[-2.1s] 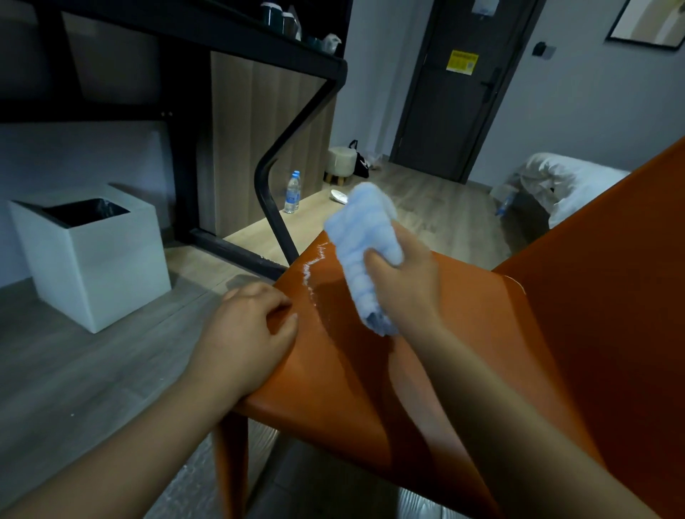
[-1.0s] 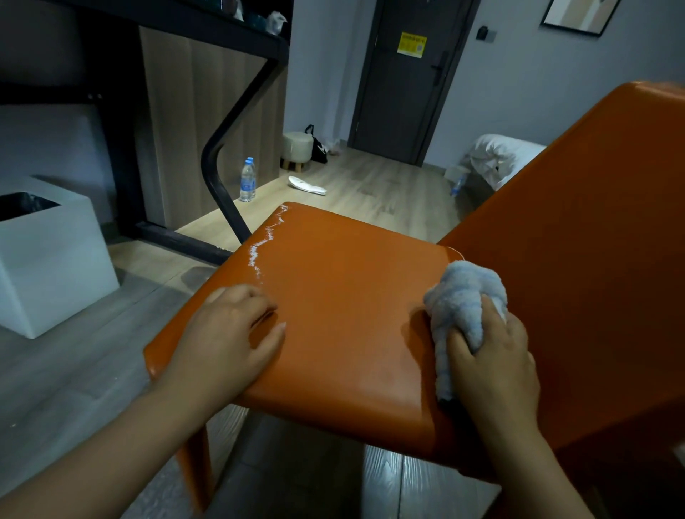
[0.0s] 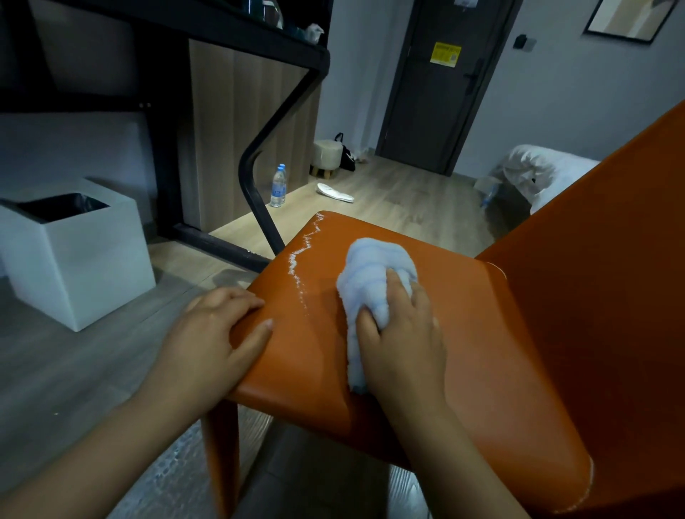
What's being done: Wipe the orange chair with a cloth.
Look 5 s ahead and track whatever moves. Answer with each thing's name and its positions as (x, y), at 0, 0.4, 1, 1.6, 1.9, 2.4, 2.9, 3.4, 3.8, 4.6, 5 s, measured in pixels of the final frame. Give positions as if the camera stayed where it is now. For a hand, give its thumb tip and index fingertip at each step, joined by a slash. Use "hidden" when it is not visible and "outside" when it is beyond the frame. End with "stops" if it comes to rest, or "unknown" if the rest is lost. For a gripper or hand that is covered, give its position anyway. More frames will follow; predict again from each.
light blue striped cloth: (372, 297) (301, 273) (492, 356) (516, 406) (480, 401) (377, 370) (260, 334) (250, 353) (269, 349) (261, 270) (294, 202)
left hand: (272, 316)/(268, 291) (249, 309)/(259, 299) (278, 338)/(284, 306) (336, 399)/(339, 361) (321, 389)/(327, 352) (253, 380)/(260, 346) (167, 370)/(178, 337) (208, 357)/(197, 277) (319, 314)/(271, 262) (271, 245)/(258, 178) (307, 182)/(295, 140)
right hand: (367, 300)/(395, 256) (295, 276)/(320, 231) (504, 358)/(500, 323) (496, 424)/(540, 359) (456, 418)/(498, 350) (355, 387)/(397, 314) (235, 347)/(274, 276) (291, 318)/(289, 274) (383, 304)/(379, 270) (376, 260)/(378, 244) (377, 232)/(384, 222)

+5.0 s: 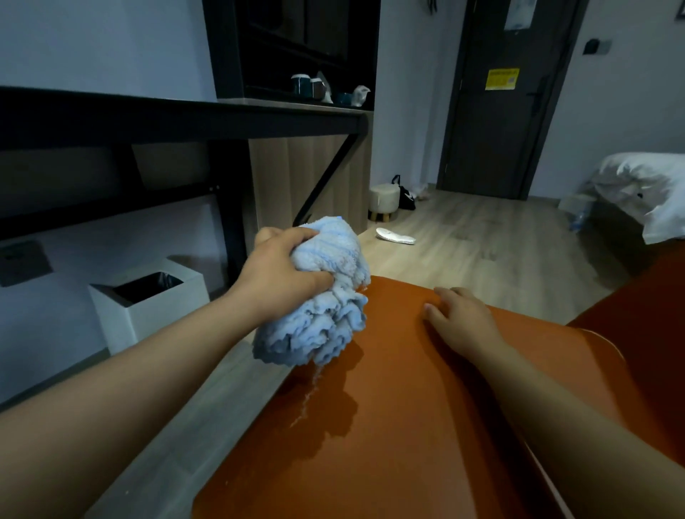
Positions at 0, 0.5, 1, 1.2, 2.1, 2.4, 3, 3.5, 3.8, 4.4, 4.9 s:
light blue striped cloth: (319, 292) (361, 255) (378, 284) (377, 285) (358, 310) (350, 325) (325, 364) (261, 455) outside (394, 447) (296, 458)
left hand: (330, 270)/(317, 225) (372, 242)/(361, 212) (399, 273)/(376, 256) (397, 277)/(377, 272) (378, 306)/(357, 297) (368, 320)/(348, 314) (356, 366)/(326, 340) (297, 455)/(282, 391) outside/(241, 426) (431, 470)/(395, 349) (322, 467)/(295, 369)
right hand: (427, 305)/(436, 290) (428, 301)/(431, 295) (429, 301)/(431, 296) (430, 301)/(433, 294) (437, 300)/(437, 315) (443, 300)/(443, 305) (435, 344)/(432, 345) (425, 373)/(422, 365) (419, 379)/(418, 365) (524, 389)/(517, 365) (495, 416)/(494, 383)

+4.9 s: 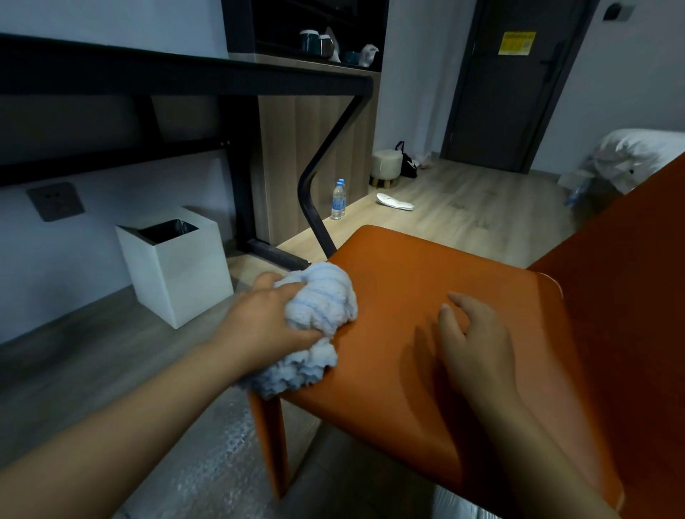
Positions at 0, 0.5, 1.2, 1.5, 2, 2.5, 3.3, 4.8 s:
light blue striped cloth: (308, 326) (250, 352) (248, 388) (281, 391) (337, 386) (384, 357) (554, 424) hidden
left hand: (326, 329)/(308, 273) (263, 344)/(251, 319) (254, 394)/(242, 331) (295, 397)/(277, 326) (311, 404)/(324, 323) (343, 331)/(344, 300) (414, 385)/(421, 356) outside
right hand: (446, 304)/(450, 288) (415, 307)/(419, 290) (400, 344)/(404, 310) (336, 388)/(336, 326) (358, 344)/(337, 323) (382, 340)/(391, 307) (547, 393)/(549, 341) unknown

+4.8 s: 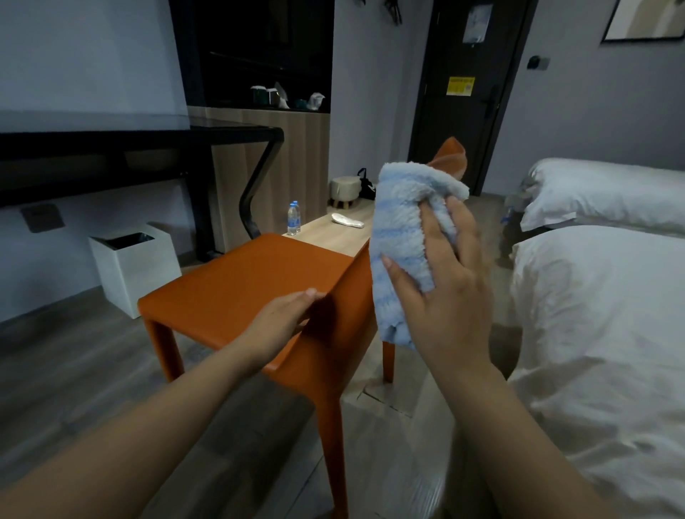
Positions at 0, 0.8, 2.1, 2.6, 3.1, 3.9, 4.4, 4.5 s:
light blue striped cloth: (412, 246) (349, 316) (307, 449) (406, 363) (434, 256) (392, 306) (350, 380) (346, 388)
left hand: (315, 283)/(334, 289) (260, 318)/(295, 346) (279, 340)/(291, 355) (328, 284)/(331, 272) (355, 264)/(358, 264) (354, 264)/(352, 267) stops
right hand: (389, 255)/(434, 202) (326, 333)/(353, 289) (294, 440)/(317, 399) (398, 350)/(439, 322) (445, 228)/(480, 212) (402, 286)/(432, 276) (357, 364)/(381, 350) (352, 373)/(377, 359)

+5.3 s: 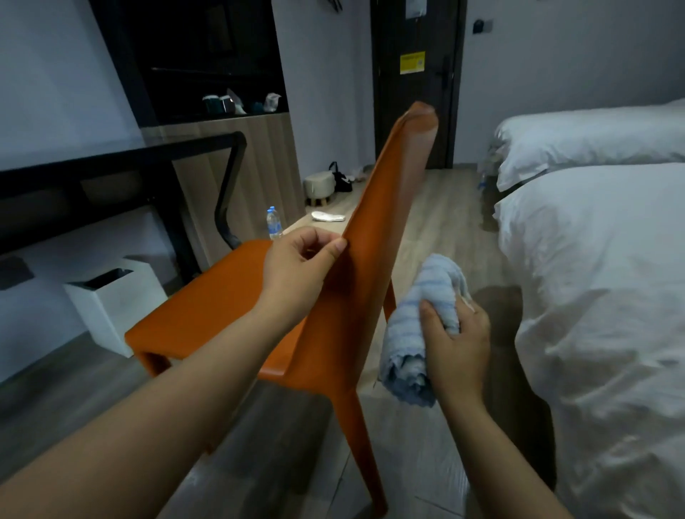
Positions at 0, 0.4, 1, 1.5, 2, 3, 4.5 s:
light blue striped cloth: (424, 327) (449, 236) (427, 200) (401, 280) (386, 335) (459, 190) (400, 287)
left hand: (343, 240)/(348, 245) (382, 170)/(376, 152) (384, 152)/(383, 139) (383, 151)/(385, 138) (382, 153)/(380, 142) (449, 115)/(424, 96) (428, 119)/(423, 98)
right hand: (431, 299)/(433, 296) (471, 199)/(477, 190) (442, 168)/(445, 166) (411, 256)/(403, 262) (390, 311)/(382, 318) (494, 149)/(479, 154) (402, 261)/(397, 275)

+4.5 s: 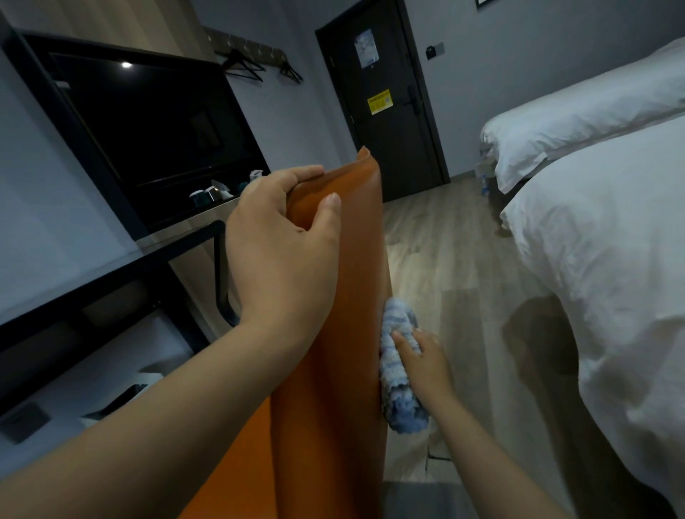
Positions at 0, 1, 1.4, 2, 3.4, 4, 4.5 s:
light blue striped cloth: (401, 364) (468, 380) (488, 305) outside outside (246, 57) (209, 57)
left hand: (332, 183)/(320, 158) (324, 187)/(314, 158) (322, 196)/(313, 158) outside/(36, 27) (198, 35)/(195, 52) (209, 71)/(199, 80) (168, 38)/(161, 58)
right hand: (396, 329)/(394, 349) (464, 334)/(460, 346) (471, 250)/(478, 256) outside outside (231, 53)/(219, 58) (184, 48)/(166, 55)

